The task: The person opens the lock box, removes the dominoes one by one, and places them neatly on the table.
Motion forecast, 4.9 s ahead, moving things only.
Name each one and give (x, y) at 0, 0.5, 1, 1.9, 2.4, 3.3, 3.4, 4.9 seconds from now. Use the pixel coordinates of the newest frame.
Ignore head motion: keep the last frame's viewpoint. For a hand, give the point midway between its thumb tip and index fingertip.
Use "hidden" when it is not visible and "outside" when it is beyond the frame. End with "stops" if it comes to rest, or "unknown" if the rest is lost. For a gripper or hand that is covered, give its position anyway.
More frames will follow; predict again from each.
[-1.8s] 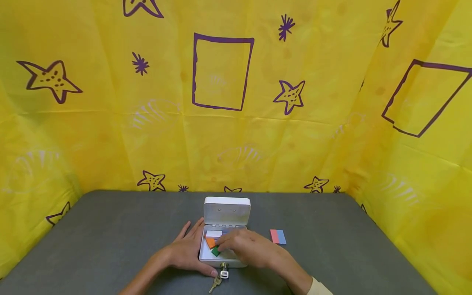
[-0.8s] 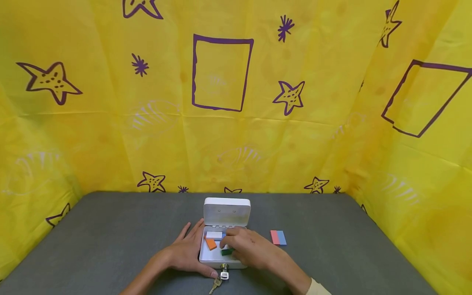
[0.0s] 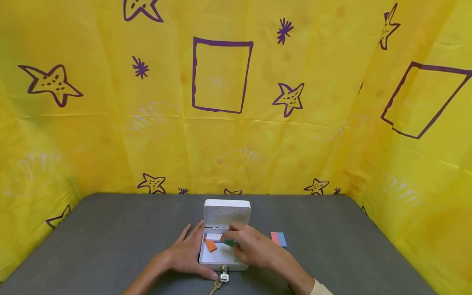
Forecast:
green domino: (229, 243) (234, 240) (242, 231) (285, 231) (288, 238) stops
right hand: (225, 247) (229, 245) (240, 235) (286, 232) (288, 236) (285, 240) (284, 239) (214, 251)

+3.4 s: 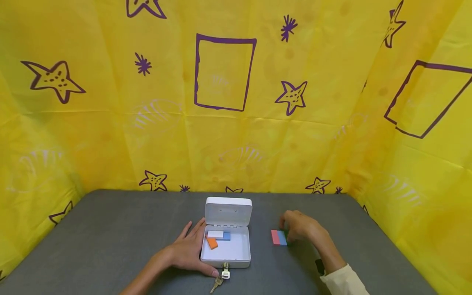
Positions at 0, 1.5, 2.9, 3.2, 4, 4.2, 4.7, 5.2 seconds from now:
white domino: (215, 234) (212, 235) (223, 246) (227, 242) (239, 229) (246, 229) (262, 219) (283, 218)
right hand: (285, 237) (216, 249) (222, 248) (222, 246) (235, 229) (241, 227) (256, 219) (279, 217)

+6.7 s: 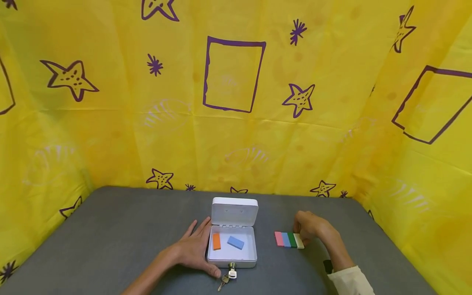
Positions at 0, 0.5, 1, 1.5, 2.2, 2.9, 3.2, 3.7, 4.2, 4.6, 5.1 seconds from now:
blue domino: (235, 243) (235, 243) (235, 243) (235, 243) (233, 241) (235, 243) (236, 242) (237, 238) (249, 232) (267, 219) (291, 218)
right hand: (300, 241) (292, 232) (272, 229) (250, 233) (230, 245) (230, 247) (231, 248) (231, 244) (245, 234) (265, 222) (285, 217)

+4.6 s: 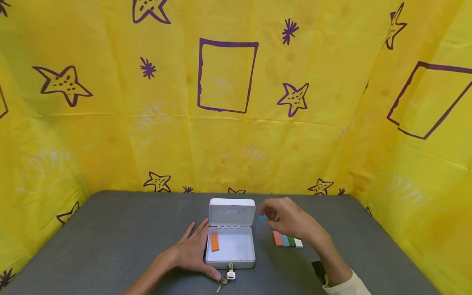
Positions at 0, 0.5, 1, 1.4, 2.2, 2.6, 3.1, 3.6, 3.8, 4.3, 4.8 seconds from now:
blue domino: (263, 219) (287, 217) (300, 227) (304, 237) stops
orange domino: (215, 243) (215, 243) (215, 243) (215, 243) (215, 243) (215, 243) (215, 243) (215, 243) (215, 243) (215, 243) (224, 244)
right hand: (262, 222) (282, 216) (299, 225) (305, 235) (303, 237) (301, 236) (297, 230) (266, 233) (250, 237) (218, 255) (219, 247)

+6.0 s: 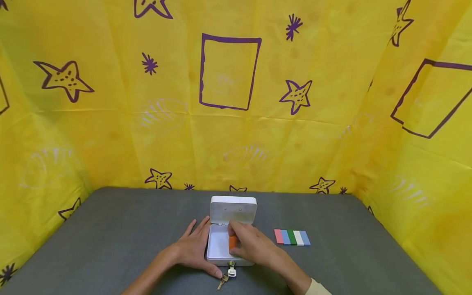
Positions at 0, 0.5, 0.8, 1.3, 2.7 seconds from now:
orange domino: (232, 243) (230, 236) (233, 234) (247, 230) (312, 238)
right hand: (226, 247) (224, 241) (228, 237) (243, 231) (314, 238)

